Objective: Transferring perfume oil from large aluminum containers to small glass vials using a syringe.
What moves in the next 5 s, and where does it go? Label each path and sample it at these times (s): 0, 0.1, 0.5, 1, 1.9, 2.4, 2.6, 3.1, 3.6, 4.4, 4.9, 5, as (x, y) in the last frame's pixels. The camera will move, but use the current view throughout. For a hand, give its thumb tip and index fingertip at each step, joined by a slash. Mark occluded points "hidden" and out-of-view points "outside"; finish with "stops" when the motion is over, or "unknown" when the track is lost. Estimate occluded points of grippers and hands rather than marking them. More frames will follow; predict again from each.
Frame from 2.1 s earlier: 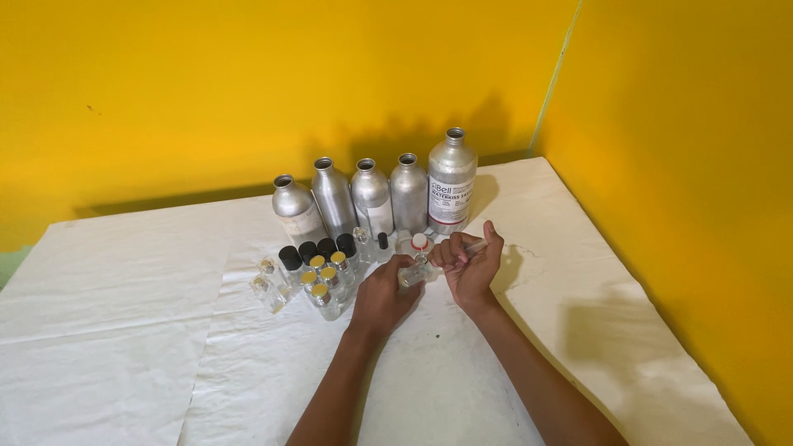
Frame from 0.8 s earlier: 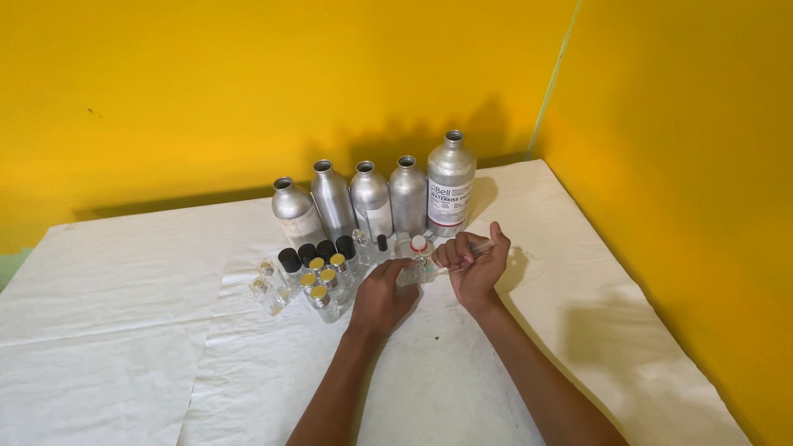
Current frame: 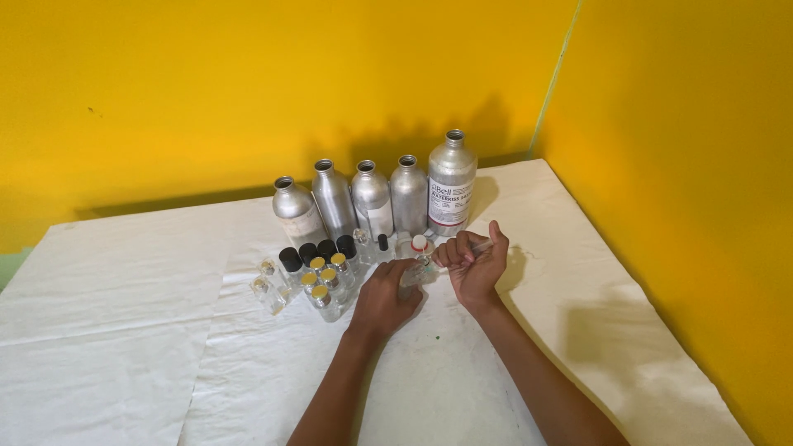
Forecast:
clear plastic syringe: (465, 256) (465, 256) (466, 256) (465, 255) (466, 256) (462, 255) (461, 256) (462, 252) (459, 253) (458, 255) (444, 245) (445, 240)
right hand: (499, 222)/(477, 259) (500, 221)/(475, 259) (501, 221)/(477, 259) (503, 222)/(476, 259) (496, 222)/(477, 260) (490, 222)/(473, 260) (489, 223)/(472, 260) (492, 222)/(474, 261) (482, 223)/(472, 260) (489, 220)/(471, 260) (474, 223)/(442, 229) (469, 219)/(439, 221)

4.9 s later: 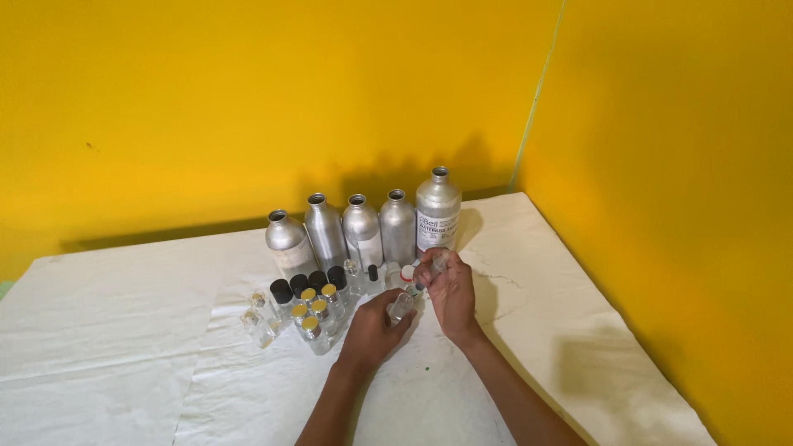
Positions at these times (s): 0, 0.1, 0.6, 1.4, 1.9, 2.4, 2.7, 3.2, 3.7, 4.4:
clear plastic syringe: (430, 275) (430, 270) (420, 239) (415, 244) (426, 245) (432, 243) (444, 234) (490, 186) (459, 132) (443, 149)
small clear glass vial: (401, 306) (401, 307) (390, 296) (395, 297) (396, 298) (398, 299) (396, 298) (386, 288) (391, 275) (388, 280)
left hand: (408, 317)/(401, 297) (412, 318)/(402, 295) (405, 296)/(401, 274) (410, 303)/(400, 275) (410, 301)/(407, 287) (412, 302)/(409, 286) (412, 300)/(408, 286) (400, 287)/(400, 278) (406, 275)/(407, 268) (399, 278)/(407, 277)
right hand: (458, 253)/(427, 259) (453, 250)/(424, 252) (439, 214)/(420, 221) (427, 212)/(415, 241) (444, 210)/(428, 239) (447, 209)/(431, 236) (465, 199)/(444, 226) (510, 179)/(497, 172) (470, 121)/(459, 120) (449, 133)/(436, 141)

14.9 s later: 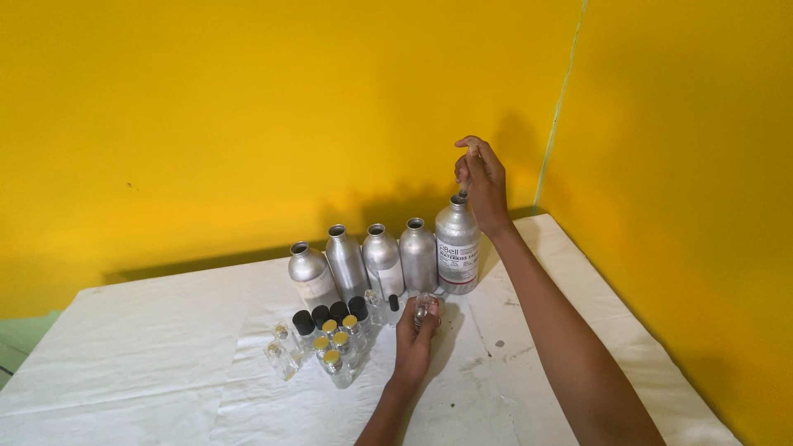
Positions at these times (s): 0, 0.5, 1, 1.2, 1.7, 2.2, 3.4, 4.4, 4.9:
clear plastic syringe: (468, 173) (468, 173) (467, 173) (466, 172) (466, 171) (469, 167) (472, 162) (485, 155) (516, 194)
right hand: (469, 148)/(455, 147) (470, 148)/(456, 148) (472, 147)/(455, 150) (468, 147)/(451, 150) (469, 147)/(451, 144) (473, 143)/(454, 140) (473, 148)/(459, 125) (475, 161)/(480, 139) (502, 193)/(515, 184)

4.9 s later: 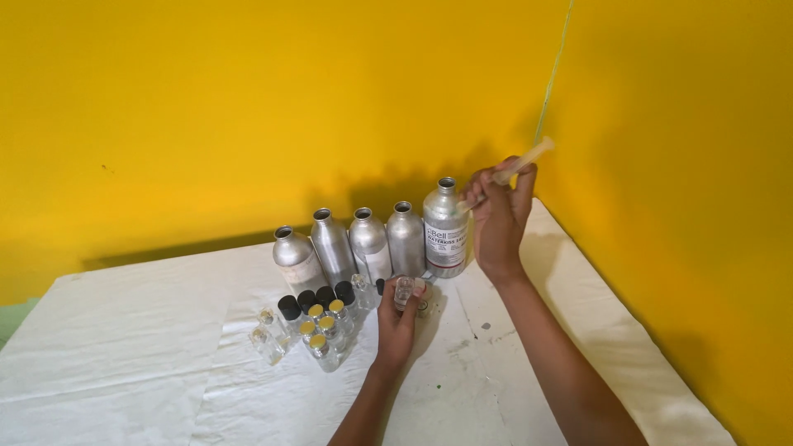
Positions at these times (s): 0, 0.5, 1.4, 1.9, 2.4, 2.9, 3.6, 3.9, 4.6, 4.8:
clear plastic syringe: (503, 175) (466, 215) (452, 249) (456, 252) stops
left hand: (421, 284)/(418, 280) (415, 286)/(410, 280) (427, 289)/(413, 284) (430, 292)/(422, 293) stops
right hand: (489, 174)/(502, 164) (454, 213)/(460, 212) (500, 209)/(454, 251) (499, 213)/(462, 260) (499, 216)/(467, 260) (500, 212)/(464, 258) (488, 220)/(465, 263) (492, 220)/(468, 263) stops

